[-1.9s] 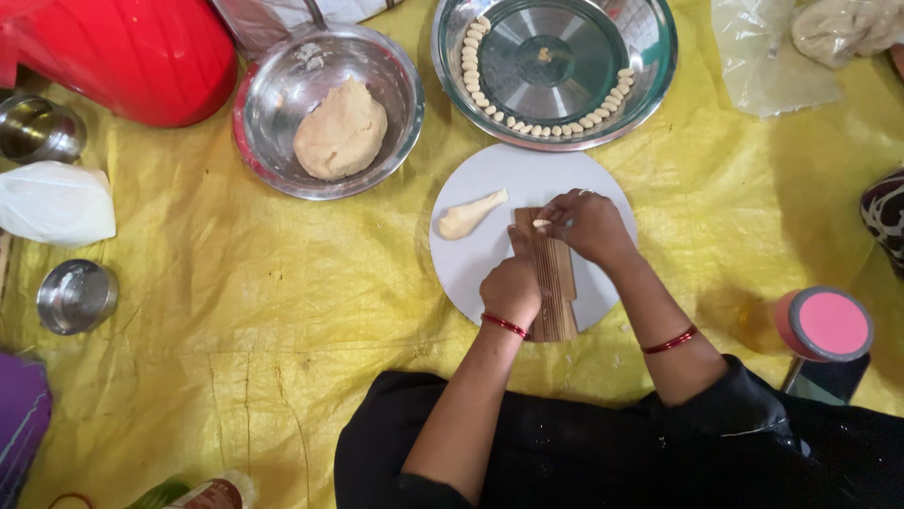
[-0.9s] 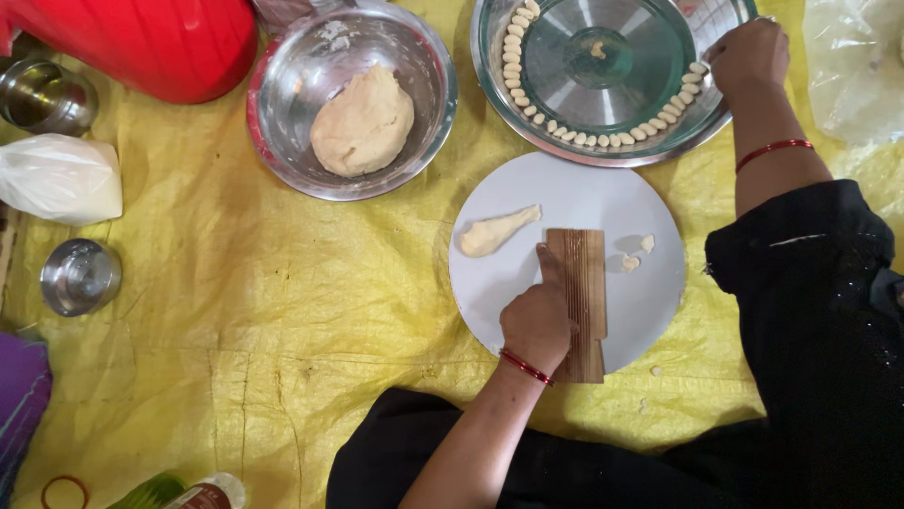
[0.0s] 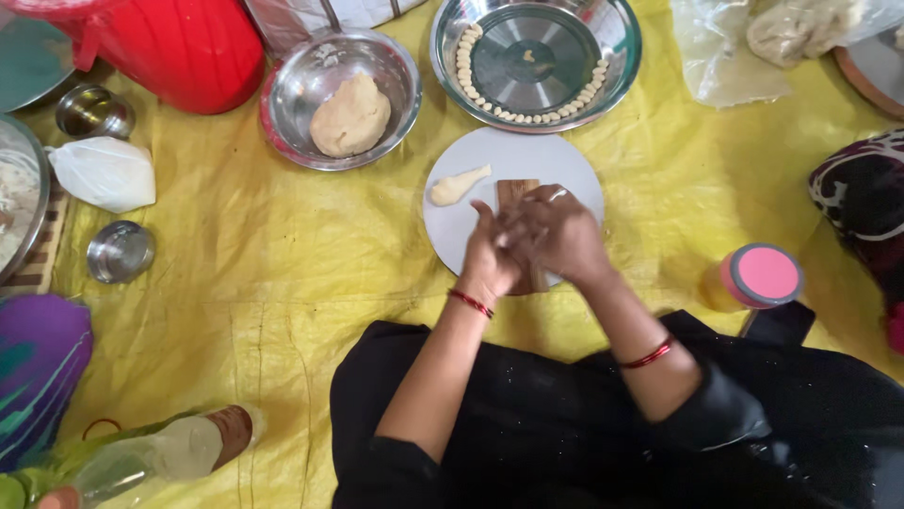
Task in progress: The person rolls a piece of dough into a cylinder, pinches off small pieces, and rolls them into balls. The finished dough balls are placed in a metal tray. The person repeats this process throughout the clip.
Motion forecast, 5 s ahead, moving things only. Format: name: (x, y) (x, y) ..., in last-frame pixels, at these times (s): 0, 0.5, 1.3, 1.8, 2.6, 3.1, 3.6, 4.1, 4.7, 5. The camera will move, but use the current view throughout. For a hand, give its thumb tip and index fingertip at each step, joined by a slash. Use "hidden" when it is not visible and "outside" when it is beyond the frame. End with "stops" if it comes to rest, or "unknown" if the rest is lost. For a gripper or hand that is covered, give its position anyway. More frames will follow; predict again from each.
small dough piece: hidden hidden hidden hidden hidden (504, 242) (494, 235) (522, 223) (524, 224) (524, 216)
left hand: (488, 201)/(531, 194) (504, 221)/(550, 199) (517, 214)/(547, 182) (521, 211)/(551, 179) (518, 205)/(573, 196) (466, 187)/(527, 169) (451, 179)/(486, 157) (512, 241)/(486, 196) (511, 238)/(494, 199) (515, 249)/(494, 201)
right hand: (515, 240)/(517, 219) (498, 275)/(491, 198) (502, 251)/(504, 180) (507, 255)/(503, 181) (492, 283)/(478, 202) (520, 212)/(510, 197) (495, 238)/(499, 227) (526, 223)/(525, 219) (529, 225)/(532, 212) (527, 210)/(533, 189)

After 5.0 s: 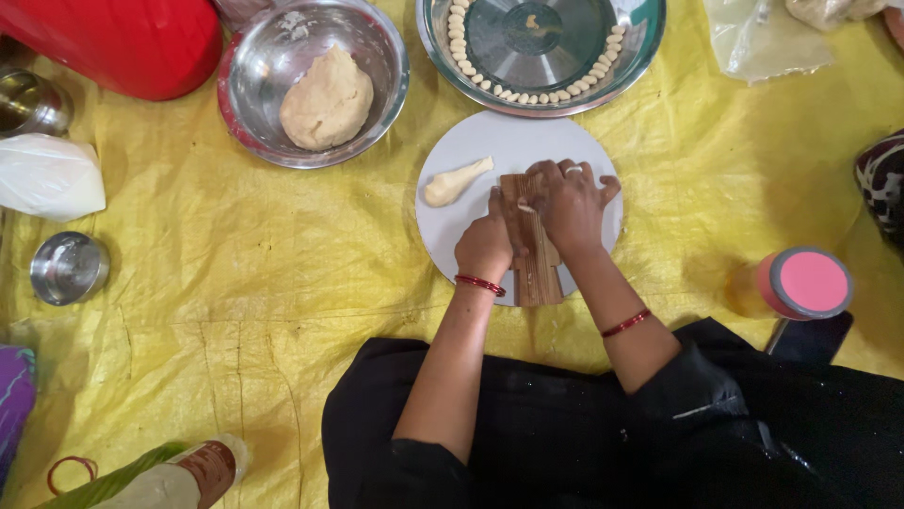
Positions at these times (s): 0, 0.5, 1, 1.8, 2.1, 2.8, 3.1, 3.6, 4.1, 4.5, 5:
small dough piece: (525, 206) (525, 187) (568, 116) (625, 20) stops
left hand: (515, 241)/(490, 188) (516, 242)/(490, 183) (512, 237)/(492, 178) (516, 236)/(493, 179) (521, 241)/(501, 191) (495, 200)/(548, 167) (500, 205)/(544, 163) (500, 202)/(547, 165) (532, 229)/(546, 176) (488, 199)/(537, 162) (526, 213)/(576, 189)
right hand: (528, 199)/(534, 175) (529, 198)/(536, 182) (625, 45)/(631, 41) (629, 14)/(632, 16) (589, 187)/(594, 173) (493, 298)/(496, 190) (504, 307)/(500, 194) (499, 303)/(487, 201) (520, 284)/(513, 187) (516, 273)/(517, 176) (518, 285)/(520, 190)

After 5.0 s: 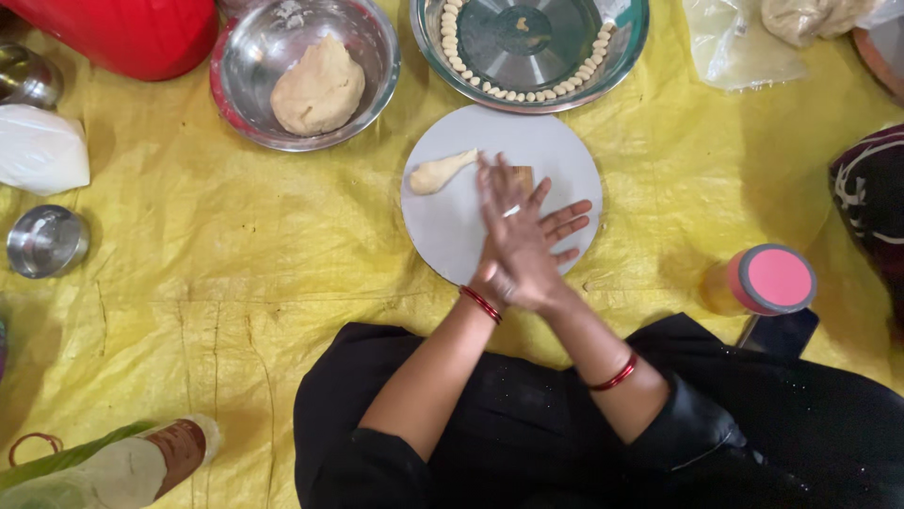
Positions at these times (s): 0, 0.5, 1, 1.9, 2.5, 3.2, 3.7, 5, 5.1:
tapered dough roll: (439, 171) (439, 171) (439, 171) (439, 171) (439, 171) (439, 171) (439, 171) (439, 171) (462, 156)
small dough piece: hidden hidden (486, 236) (512, 210) (508, 177) hidden hidden hidden hidden
left hand: (495, 198)/(545, 179) (477, 186)/(519, 218) (441, 165)/(522, 146) (497, 224)/(475, 193) (508, 233)/(474, 194) (503, 230)/(477, 193) (508, 230)/(476, 187) (458, 196)/(439, 154) (461, 194)/(443, 152)
right hand: (482, 264)/(489, 175) (487, 268)/(468, 175) (501, 233)/(504, 210) (516, 210)/(517, 194) (507, 159)/(518, 120) (607, 42)/(612, 37) (604, 11)/(611, 2) (564, 191)/(568, 195) (556, 208)/(559, 208)

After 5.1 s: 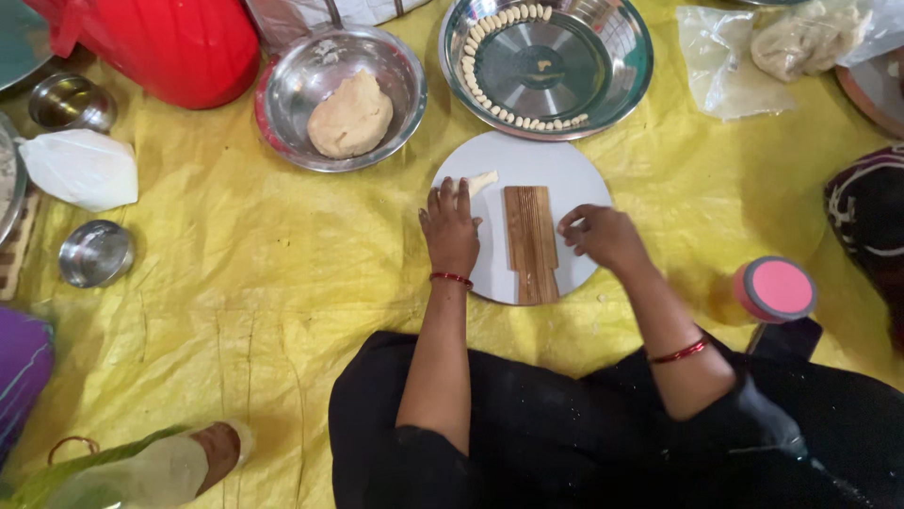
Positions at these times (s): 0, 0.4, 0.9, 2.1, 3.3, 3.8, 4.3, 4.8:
tapered dough roll: (477, 184) (476, 213) (522, 228) (485, 257) (482, 246) (485, 255) (481, 265) (480, 268)
left hand: (476, 217)/(462, 179) (484, 223)/(472, 210) (527, 247)/(525, 212) (515, 222)/(517, 239) (497, 195)/(512, 211) (514, 214)/(506, 205) (518, 225)/(523, 245) (518, 228)/(515, 248)
right hand: (564, 232)/(566, 232) (549, 235)/(550, 226) (555, 208)/(548, 203) (528, 232)/(521, 217) (584, 188)/(577, 211) (569, 203)/(566, 200) (524, 236)/(527, 227) (528, 248)/(520, 219)

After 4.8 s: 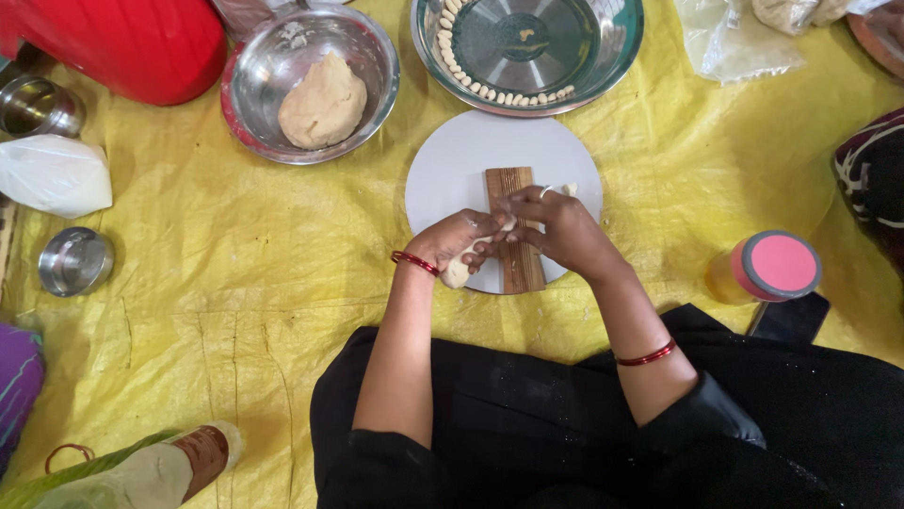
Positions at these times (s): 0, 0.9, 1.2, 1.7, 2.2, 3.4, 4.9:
tapered dough roll: (468, 259) (458, 264) (454, 268) (449, 228) (459, 231) (489, 239) (465, 236)
small dough piece: hidden hidden (514, 247) (556, 189) stops
left hand: (504, 215)/(503, 236) (502, 227)/(495, 246) (502, 244)/(503, 261) (454, 175)/(459, 197) (458, 173)/(469, 194) (460, 197)/(456, 160) (422, 179)/(449, 141)
right hand: (514, 237)/(504, 207) (509, 233)/(508, 224) (512, 254)/(510, 243) (578, 189)/(580, 169) (582, 181)/(580, 162) (508, 244)/(502, 198) (461, 279)/(480, 202)

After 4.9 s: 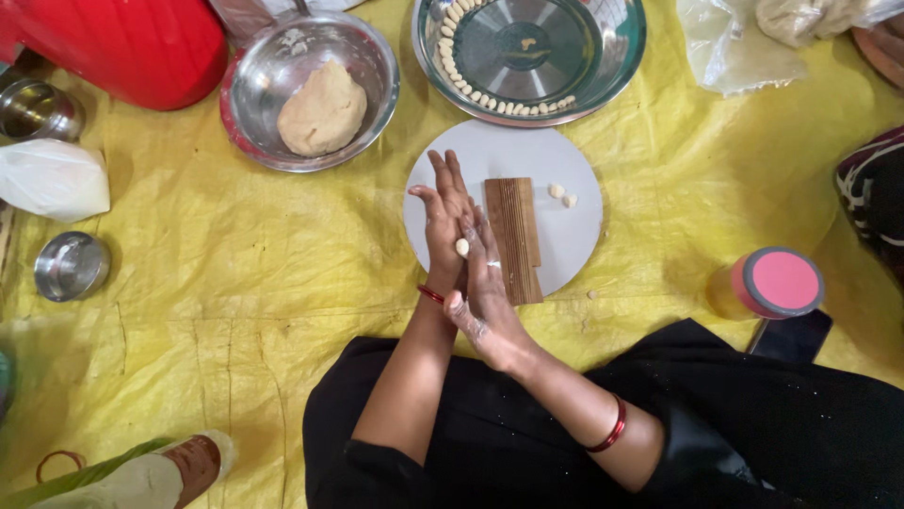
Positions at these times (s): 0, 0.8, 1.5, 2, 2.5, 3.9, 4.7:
tapered dough roll: (462, 247) (503, 258) (544, 268) (481, 264) (477, 261) (454, 281) (473, 248)
left hand: (418, 190)/(446, 151) (495, 225)/(497, 175) (581, 282)/(570, 196) (489, 193)/(508, 198) (505, 242)/(503, 259) (493, 235)/(482, 261) (502, 226)/(496, 235)
right hand: (456, 293)/(477, 215) (522, 245)/(513, 186) (635, 192)/(573, 148) (497, 242)/(498, 224) (507, 255)/(504, 236) (609, 227)/(576, 239) (545, 227)/(538, 210)

